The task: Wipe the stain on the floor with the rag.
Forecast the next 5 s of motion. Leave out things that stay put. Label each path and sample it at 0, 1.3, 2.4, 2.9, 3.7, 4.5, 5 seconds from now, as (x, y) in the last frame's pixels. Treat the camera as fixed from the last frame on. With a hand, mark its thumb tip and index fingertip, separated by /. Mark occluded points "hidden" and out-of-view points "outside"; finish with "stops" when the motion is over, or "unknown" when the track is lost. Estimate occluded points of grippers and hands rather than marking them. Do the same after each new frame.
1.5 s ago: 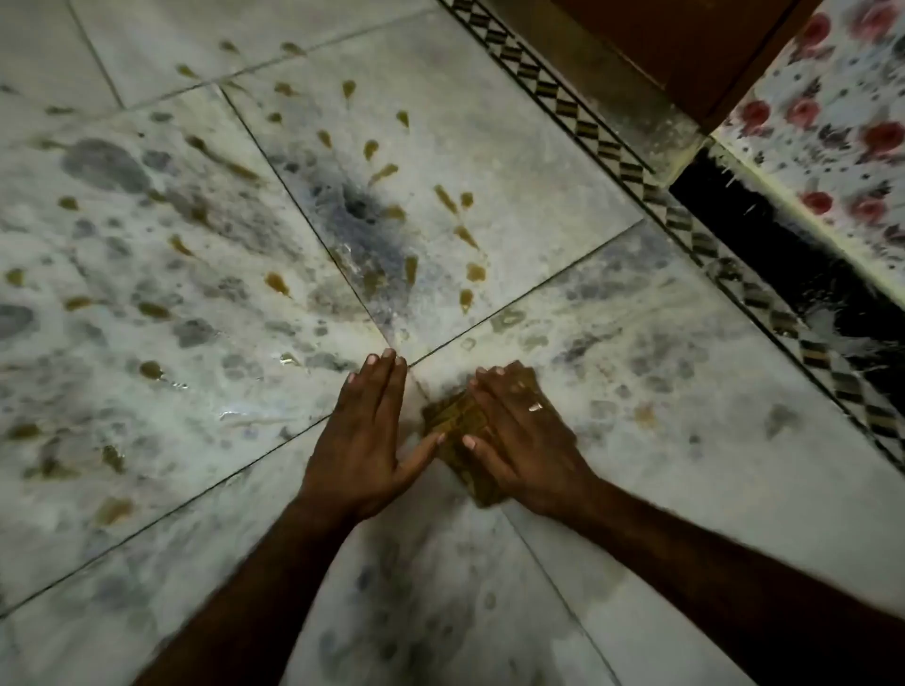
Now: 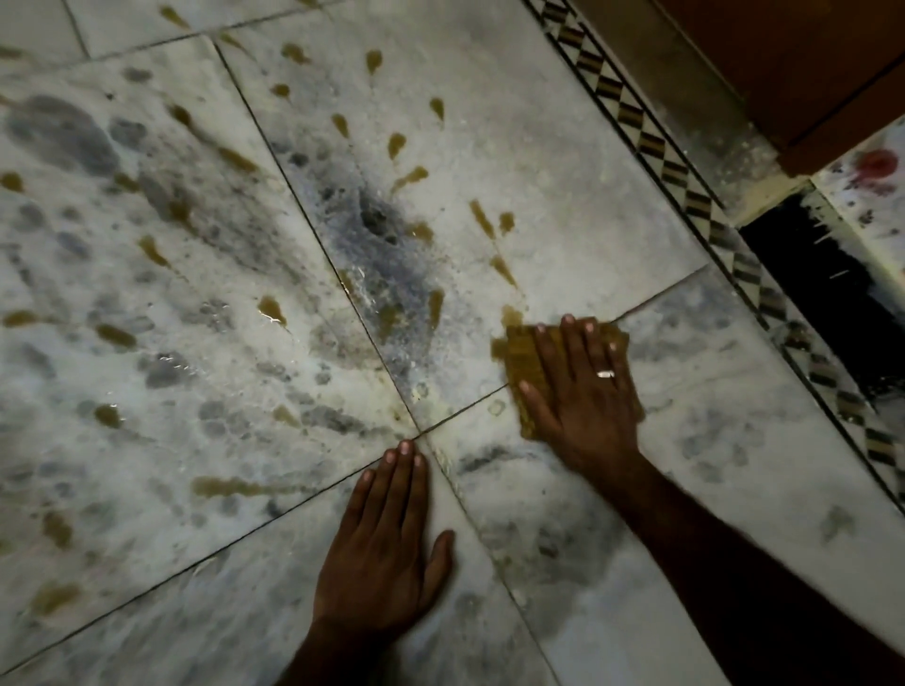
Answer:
mustard-brown rag: (568, 379) (463, 324) (374, 446) (268, 530) (224, 482) (195, 445) (146, 459)
left hand: (444, 531)/(414, 460) (376, 557)/(340, 495) (223, 609)/(151, 577) (203, 636)/(125, 611) (56, 667)/outside (39, 683)/outside (47, 677)/outside
right hand: (529, 379)/(548, 329) (419, 330)/(428, 277) (345, 480)/(323, 421) (243, 580)/(203, 527) (198, 525)/(167, 472) (177, 486)/(142, 433) (99, 503)/(114, 425)

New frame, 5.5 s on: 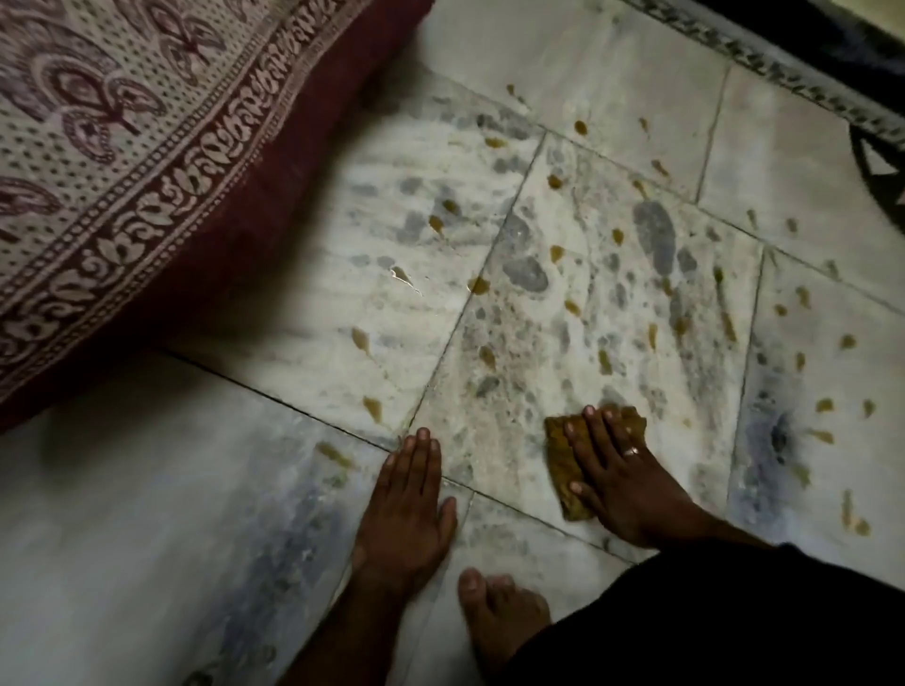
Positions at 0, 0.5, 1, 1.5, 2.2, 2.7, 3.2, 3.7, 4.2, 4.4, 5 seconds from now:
mustard-brown rag: (595, 460) (568, 433) (498, 393) (473, 350) (399, 342) (404, 338) (448, 462) (426, 477) (456, 388) (502, 448) (513, 379)
left hand: (447, 499)/(428, 445) (443, 493)/(421, 440) (443, 493)/(419, 441) (440, 491)/(414, 439) (419, 495)/(378, 450) (370, 523)/(318, 488) (304, 547)/(256, 516) (309, 539)/(258, 511) (362, 476)/(322, 441) (386, 428)/(349, 394) (392, 368)/(364, 328)
right hand: (574, 474)/(576, 426) (538, 453)/(542, 403) (460, 415)/(459, 360) (438, 369)/(429, 320) (364, 367)/(347, 323) (373, 362)/(352, 320) (439, 499)/(399, 467) (411, 519)/(371, 488) (423, 412)/(406, 367) (479, 479)/(452, 438) (484, 396)/(468, 355)

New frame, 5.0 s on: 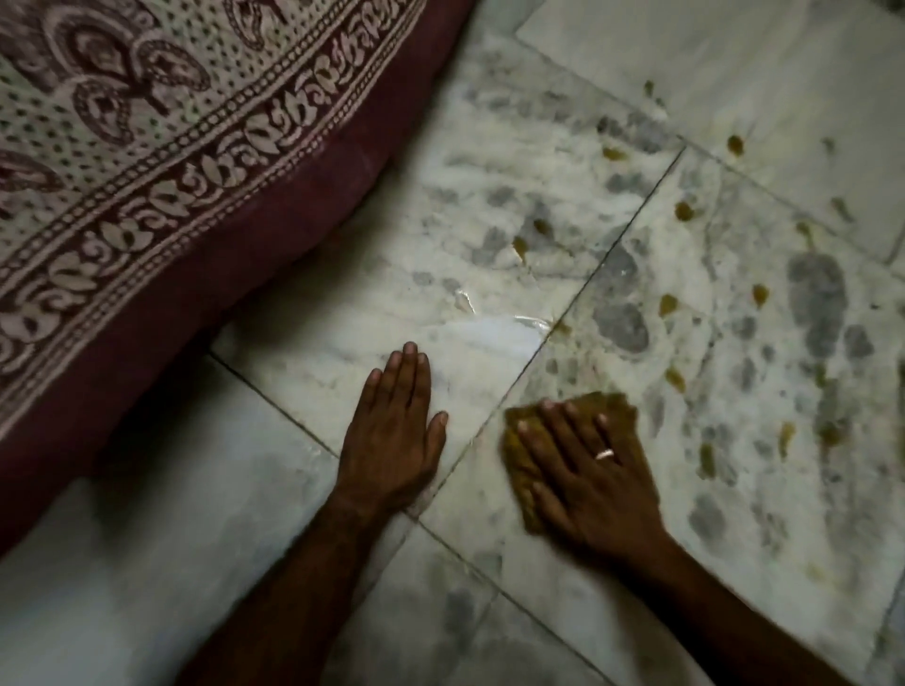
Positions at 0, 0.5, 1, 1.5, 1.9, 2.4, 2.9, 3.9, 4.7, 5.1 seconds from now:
mustard-brown rag: (580, 461) (546, 379) (529, 365) (538, 258) (622, 281) (536, 358) (637, 323) (798, 470) (826, 563) outside
left hand: (437, 411)/(416, 357) (432, 388)/(420, 332) (421, 327)/(413, 276) (425, 327)/(420, 277) (423, 327)/(420, 276) (428, 319)/(422, 274) (543, 344)/(534, 297) (569, 362)/(571, 312) (633, 509)/(636, 450) (647, 516)/(642, 450)
right hand: (539, 472)/(530, 416) (508, 395)/(500, 343) (493, 387)/(481, 334) (492, 260)/(498, 217) (583, 280)/(589, 235) (497, 373)/(491, 326) (594, 316)/(604, 270) (749, 451)/(771, 409) (784, 529)/(803, 491) outside/(775, 668)

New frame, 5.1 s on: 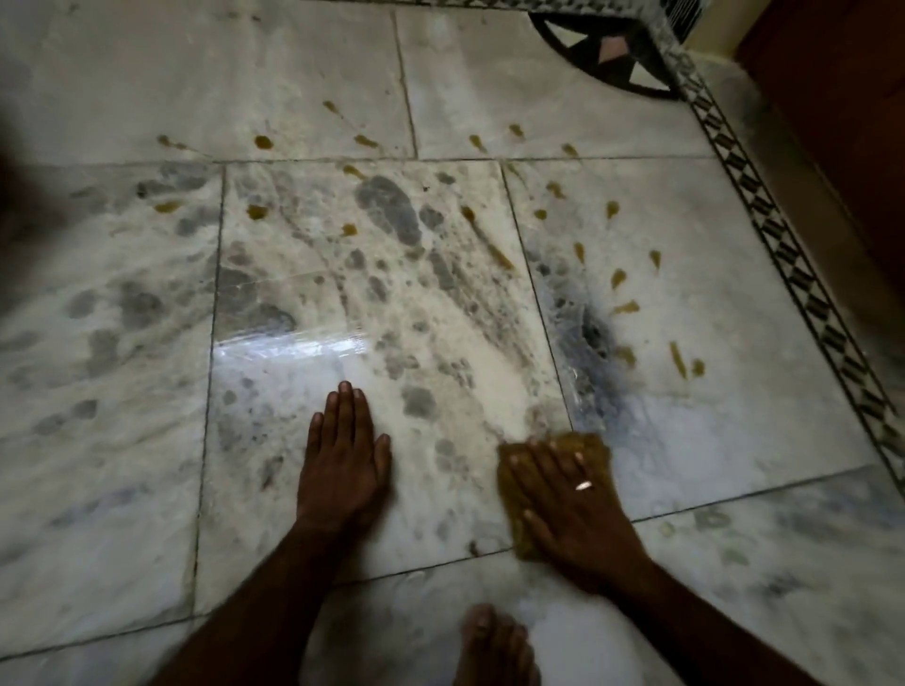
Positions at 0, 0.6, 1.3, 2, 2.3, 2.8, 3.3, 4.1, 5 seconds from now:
mustard-brown rag: (557, 494) (532, 496) (614, 464) (638, 437) (716, 378) (643, 408) (654, 323) (633, 322) (591, 271)
left hand: (381, 438)/(353, 396) (415, 401)/(395, 361) (489, 352)/(473, 312) (492, 353)/(481, 311) (495, 355)/(484, 313) (529, 359)/(514, 321) (563, 343)/(555, 307) (555, 324)/(542, 290) (475, 299)/(457, 267)
right hand: (530, 503)/(522, 452) (495, 514)/(487, 462) (577, 467)/(579, 426) (604, 442)/(610, 398) (686, 353)/(705, 332) (605, 410)/(610, 369) (623, 312)/(633, 282) (601, 324)/(601, 286) (559, 261)/(562, 234)

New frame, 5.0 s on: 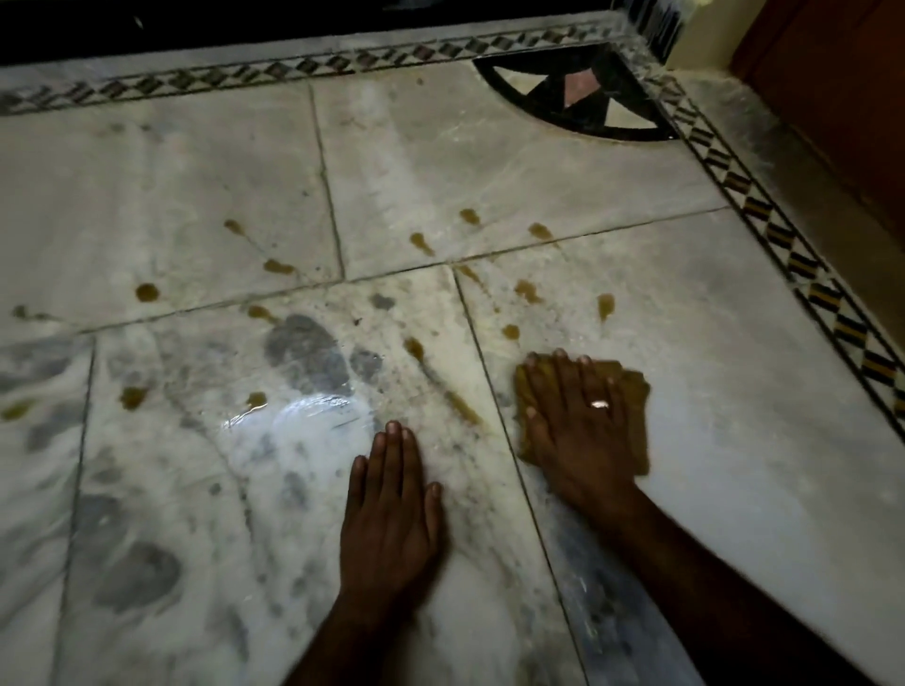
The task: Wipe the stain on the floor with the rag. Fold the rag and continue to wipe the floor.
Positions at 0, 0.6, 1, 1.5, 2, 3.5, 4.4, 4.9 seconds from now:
mustard-brown rag: (581, 416) (492, 424) (429, 551) (305, 416) (253, 410) (123, 498) (82, 513) (92, 528)
left hand: (427, 487)/(400, 437) (318, 522)/(287, 474) (229, 582)/(201, 531) (215, 557)/(183, 512) (113, 550)/(79, 513) (61, 576)/(11, 546) (67, 528)/(69, 517) (43, 548)/(153, 513)
right hand: (536, 408)/(536, 363) (444, 428)/(438, 379) (393, 583)/(359, 537) (257, 434)/(244, 387) (199, 437)/(190, 389) (125, 535)/(77, 500) (142, 489)/(86, 442) (135, 548)/(116, 542)

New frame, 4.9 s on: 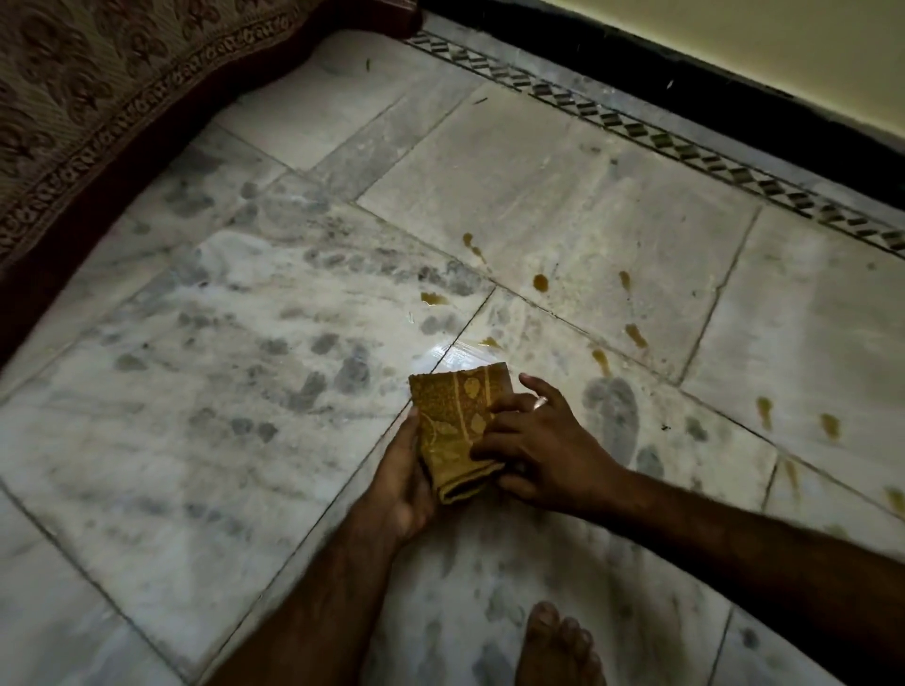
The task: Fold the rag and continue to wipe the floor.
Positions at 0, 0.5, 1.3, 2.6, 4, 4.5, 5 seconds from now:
mustard-brown rag: (462, 429) (487, 410) (493, 415) (521, 399) (457, 292) (481, 268) (485, 243)
left hand: (429, 411)/(475, 440) (482, 429)/(493, 382) (464, 422)/(434, 338) (427, 346)/(404, 313) (402, 349)/(388, 314) stops
right hand: (493, 477)/(476, 455) (517, 431)/(534, 416) (523, 424)/(536, 347) (485, 398)/(494, 358) (422, 294)/(422, 260) (445, 269)/(454, 235) (452, 241)/(460, 211)

